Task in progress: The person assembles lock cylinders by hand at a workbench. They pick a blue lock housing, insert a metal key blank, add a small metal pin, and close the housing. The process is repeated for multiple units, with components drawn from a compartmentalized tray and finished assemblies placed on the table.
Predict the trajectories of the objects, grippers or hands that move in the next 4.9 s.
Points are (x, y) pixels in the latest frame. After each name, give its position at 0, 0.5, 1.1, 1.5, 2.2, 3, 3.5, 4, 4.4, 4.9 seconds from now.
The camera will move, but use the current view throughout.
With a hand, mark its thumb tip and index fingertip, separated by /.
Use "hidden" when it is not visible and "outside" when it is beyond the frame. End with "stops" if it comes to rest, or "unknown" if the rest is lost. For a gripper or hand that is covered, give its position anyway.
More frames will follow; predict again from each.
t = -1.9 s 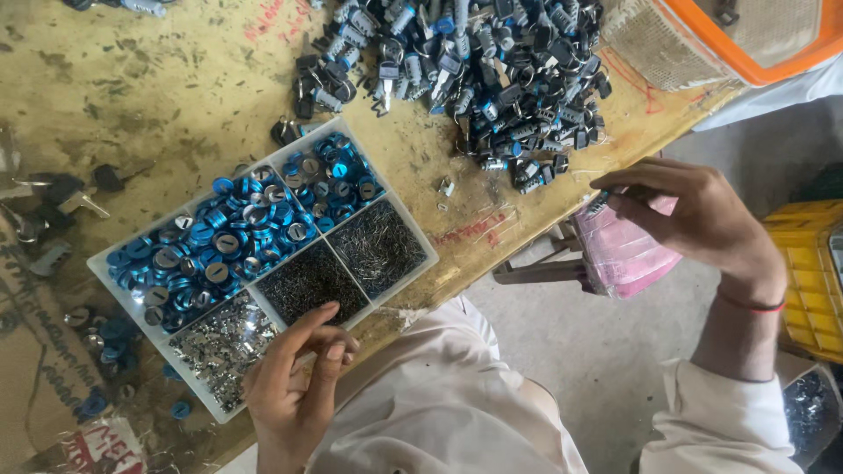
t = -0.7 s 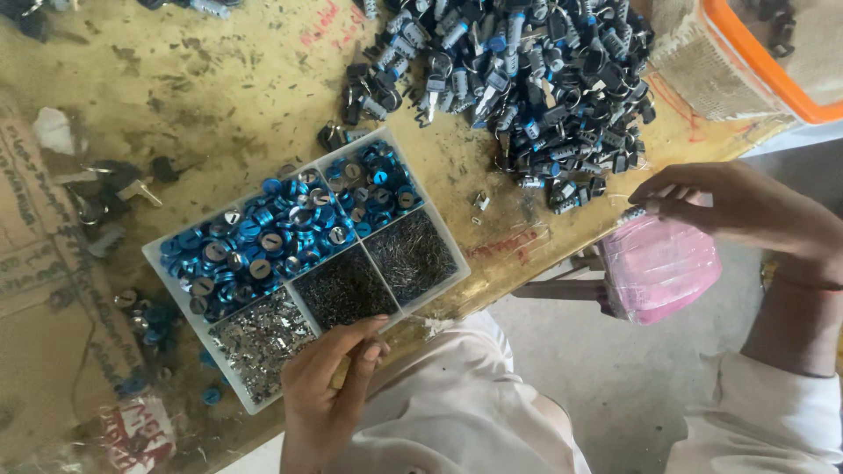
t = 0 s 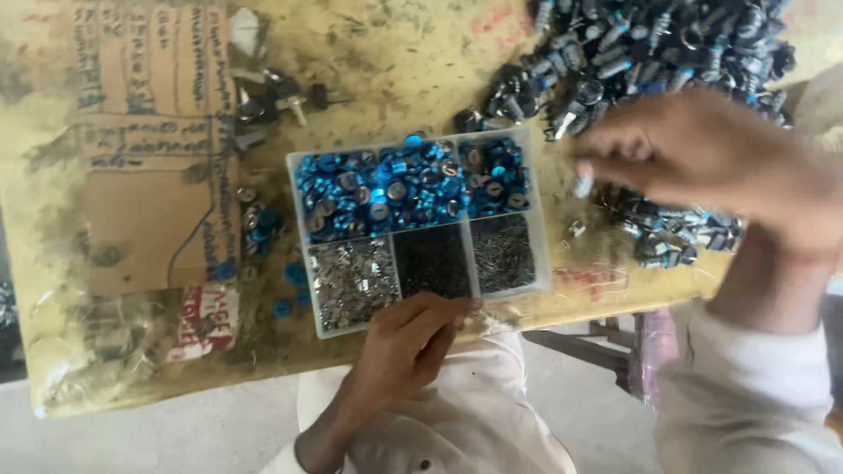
grey lock cylinder: hidden hidden hidden hidden (601, 283) (478, 353) (476, 370) (441, 364) (441, 363) (405, 339)
black-headed keys on a ring: hidden hidden (604, 221) (602, 226) (631, 269) (522, 374) (515, 380) (551, 374) (477, 359) hidden
blue slotted lock cap: hidden hidden hidden hidden (592, 286) (495, 358) (486, 367) (444, 364) (446, 362) (408, 335)
left hand: (452, 322)/(473, 299) (474, 330)/(488, 306) (450, 337)/(473, 319) (422, 347)/(433, 323) (430, 354)/(444, 331) (488, 361)/(497, 323) (480, 384)/(481, 372) (426, 368)/(447, 350) (436, 361)/(453, 341) (407, 352)/(414, 314)
right hand: (582, 166)/(577, 161) (351, 83)/(324, 28) (620, 230)/(622, 210) (615, 234)/(620, 211) (659, 271)/(654, 259) (520, 384)/(521, 350) (517, 389)/(505, 360) (553, 365)/(545, 349) (516, 356)/(481, 341) (472, 364)/(435, 332)

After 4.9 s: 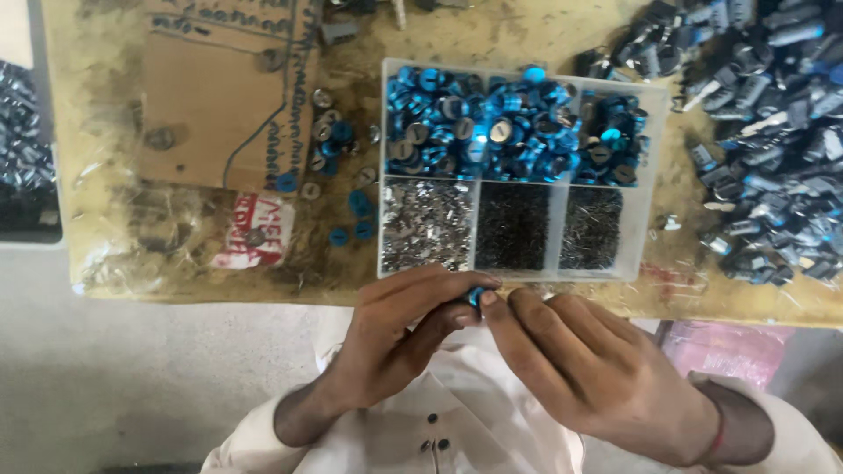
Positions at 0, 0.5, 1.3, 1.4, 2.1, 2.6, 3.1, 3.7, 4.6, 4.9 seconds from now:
grey lock cylinder: (469, 300) (389, 266) (346, 256) (352, 260) (419, 300) (423, 316) (434, 325) (437, 327) (418, 313) (414, 334)
black-headed keys on a ring: hidden hidden (412, 199) (421, 210) hidden hidden (514, 317) (522, 327) hidden hidden
blue slotted lock cap: (477, 298) (387, 260) (359, 168) (376, 155) stops
left hand: (467, 313)/(486, 276) (390, 282)/(393, 244) (321, 267)/(369, 235) (332, 273)/(381, 242) (398, 308)/(432, 276) (399, 322)/(428, 296) (412, 331)/(433, 316) (413, 333)/(435, 316) (402, 317)/(422, 288) (399, 327)/(415, 308)
right hand: (532, 341)/(507, 300) (442, 297)/(404, 244) (385, 188)/(391, 169) (380, 194)/(396, 178) (434, 300)/(429, 277) (438, 317)/(432, 282) (450, 313)/(454, 290) (455, 318)/(457, 291) (446, 306)/(431, 287) (433, 334)/(427, 319)

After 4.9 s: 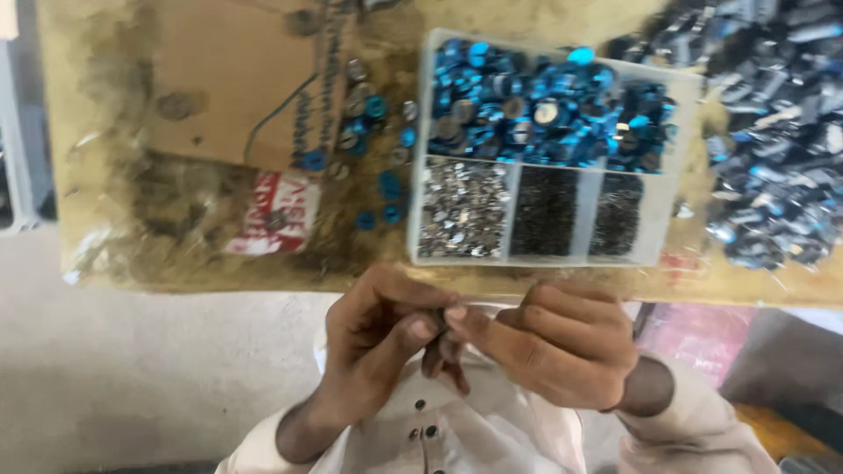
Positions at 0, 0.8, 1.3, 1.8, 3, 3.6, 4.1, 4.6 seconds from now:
grey lock cylinder: (441, 320) (497, 326) (519, 326) (527, 338) (490, 348) (506, 339) (518, 339) hidden
black-headed keys on a ring: hidden hidden hidden (622, 324) (569, 328) (625, 351) hidden hidden
blue slotted lock cap: hidden hidden (666, 180) (544, 319) (502, 351) (522, 349) (531, 348) hidden
left hand: (426, 313)/(440, 294) (477, 312)/(495, 313) (502, 316)/(516, 311) (515, 333)/(529, 326) (498, 350)/(507, 304) (508, 346)/(527, 325) (514, 347)/(528, 326) (495, 340)/(498, 317)
right hand: (465, 320)/(466, 304) (644, 129)/(654, 118) (662, 200)/(656, 182) (556, 331)/(550, 310) (519, 358)/(523, 327) (683, 318)/(689, 258) (560, 365)/(604, 362) (500, 385)/(507, 283)

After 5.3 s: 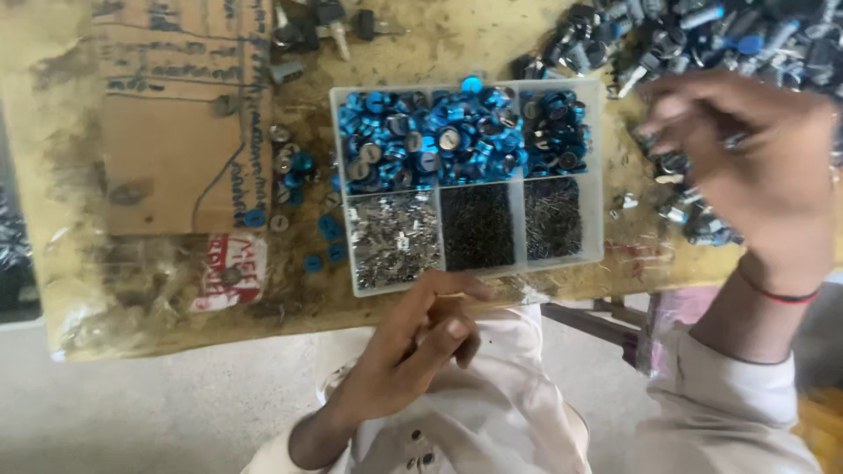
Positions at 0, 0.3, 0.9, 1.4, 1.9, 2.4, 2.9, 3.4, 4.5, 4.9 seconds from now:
grey lock cylinder: (643, 139) (643, 139) (505, 321) (486, 332) (470, 343) (457, 331) (434, 327) (358, 296) (314, 262) (373, 278)
black-headed keys on a ring: (674, 167) (679, 168) (539, 320) (527, 334) (586, 357) (489, 330) hidden hidden (385, 178) (476, 267)
blue slotted lock cap: hidden hidden (520, 320) (501, 333) (480, 344) (469, 329) (445, 324) (359, 288) hidden hidden
left hand: (461, 319)/(483, 293) (466, 316)/(480, 297) (506, 345)/(517, 302) (489, 343)/(497, 326) (456, 345)/(483, 335) (457, 338)/(472, 314) (432, 327)/(451, 297) (348, 297)/(351, 263) (281, 279)/(321, 242) (340, 292)/(378, 260)
right hand: (709, 98)/(692, 92) (676, 160)/(683, 142) (545, 331)/(539, 276) (549, 359)/(525, 324) (559, 346)/(561, 317) (541, 352)/(491, 318) (480, 313)/(473, 306) (431, 296)/(382, 267) (342, 171)/(344, 158) (402, 271)/(383, 237)

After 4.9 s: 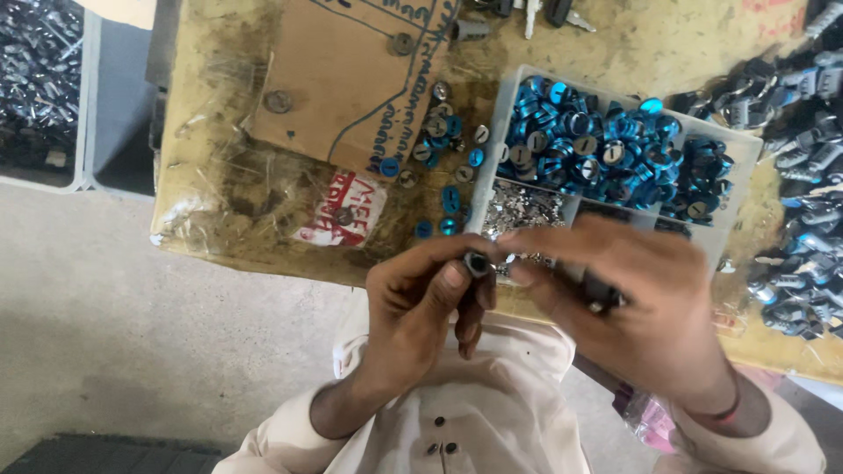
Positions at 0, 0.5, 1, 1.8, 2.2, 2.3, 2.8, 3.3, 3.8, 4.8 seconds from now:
grey lock cylinder: (476, 265) (497, 303) (522, 332) (539, 341) (560, 345) (563, 350) (558, 348) (558, 349) (552, 355) (548, 345)
black-headed keys on a ring: (595, 290) hidden hidden hidden (786, 207) (778, 211) (708, 359) (672, 360) (640, 344) (663, 346)
blue slotted lock cap: hidden hidden hidden hidden hidden (735, 182) (641, 315) (595, 333) (566, 351) (560, 352)
left hand: (454, 270)/(490, 250) (488, 304)/(509, 286) (511, 323)/(515, 318) (518, 332)/(526, 326) (545, 341)/(552, 333) (548, 344)/(554, 335) (547, 341)/(551, 333) (548, 347)/(556, 336) (537, 360)/(543, 345) (541, 350)/(556, 335)
right hand: (521, 269)/(523, 233) (516, 324)/(529, 306) (715, 253)/(709, 237) (685, 155)/(715, 155) (745, 175)/(745, 172) (738, 190)/(733, 175) (630, 330)/(649, 285) (609, 343)/(610, 319) (577, 361)/(574, 348) (668, 347)/(654, 320)

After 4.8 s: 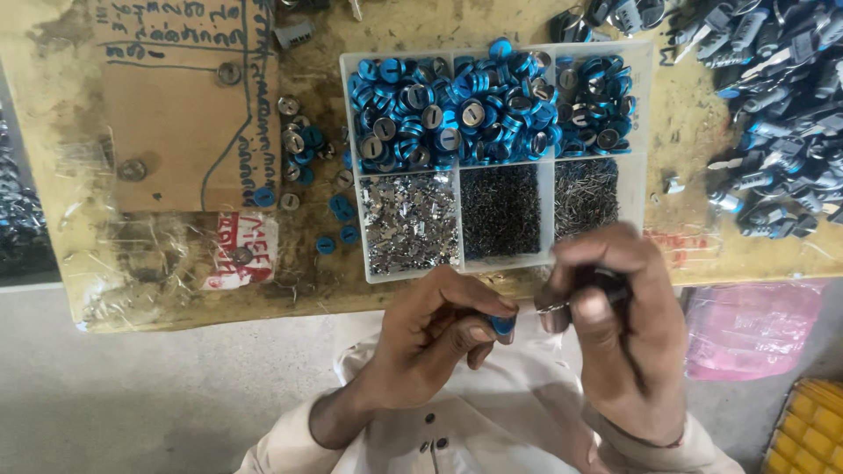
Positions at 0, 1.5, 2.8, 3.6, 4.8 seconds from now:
grey lock cylinder with blue cap: hidden hidden (590, 248) (528, 330) (498, 312)
black-headed keys on a ring: hidden hidden (624, 246) (575, 327) (521, 314)
left hand: (483, 326)/(497, 306) (465, 332)/(490, 281) (527, 301)/(547, 257) (523, 338)/(532, 325) (497, 328)/(503, 286)
right hand: (584, 296)/(578, 267) (587, 420)/(514, 341) (627, 252)/(660, 216) (558, 341)/(560, 309) (577, 338)/(534, 294)

